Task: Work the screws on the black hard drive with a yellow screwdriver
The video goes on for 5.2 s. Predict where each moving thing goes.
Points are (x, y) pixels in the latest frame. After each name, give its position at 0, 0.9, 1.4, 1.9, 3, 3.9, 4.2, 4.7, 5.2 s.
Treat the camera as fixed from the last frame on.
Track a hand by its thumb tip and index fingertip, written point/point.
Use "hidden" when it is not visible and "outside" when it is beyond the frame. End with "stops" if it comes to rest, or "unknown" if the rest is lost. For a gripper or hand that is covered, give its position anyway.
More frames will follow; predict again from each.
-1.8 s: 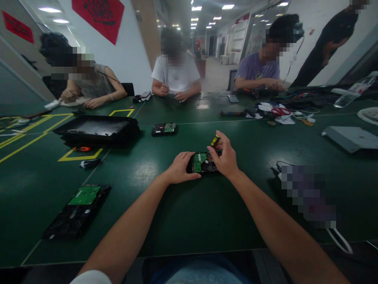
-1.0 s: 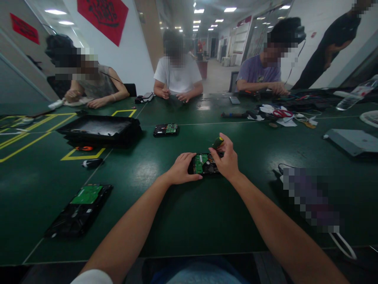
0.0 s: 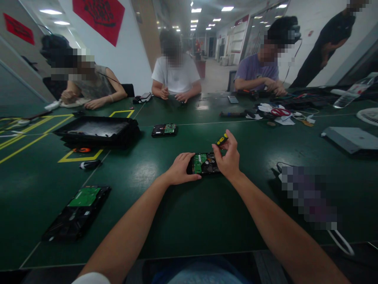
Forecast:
yellow and black screwdriver: (220, 142) (263, 167) (252, 148) (222, 137) (220, 142) (216, 144) (215, 144) stops
right hand: (215, 146)/(226, 129) (261, 165)/(268, 157) (248, 148)/(262, 133) (216, 139)/(226, 127) (215, 147)/(226, 131) (213, 148)/(220, 130) stops

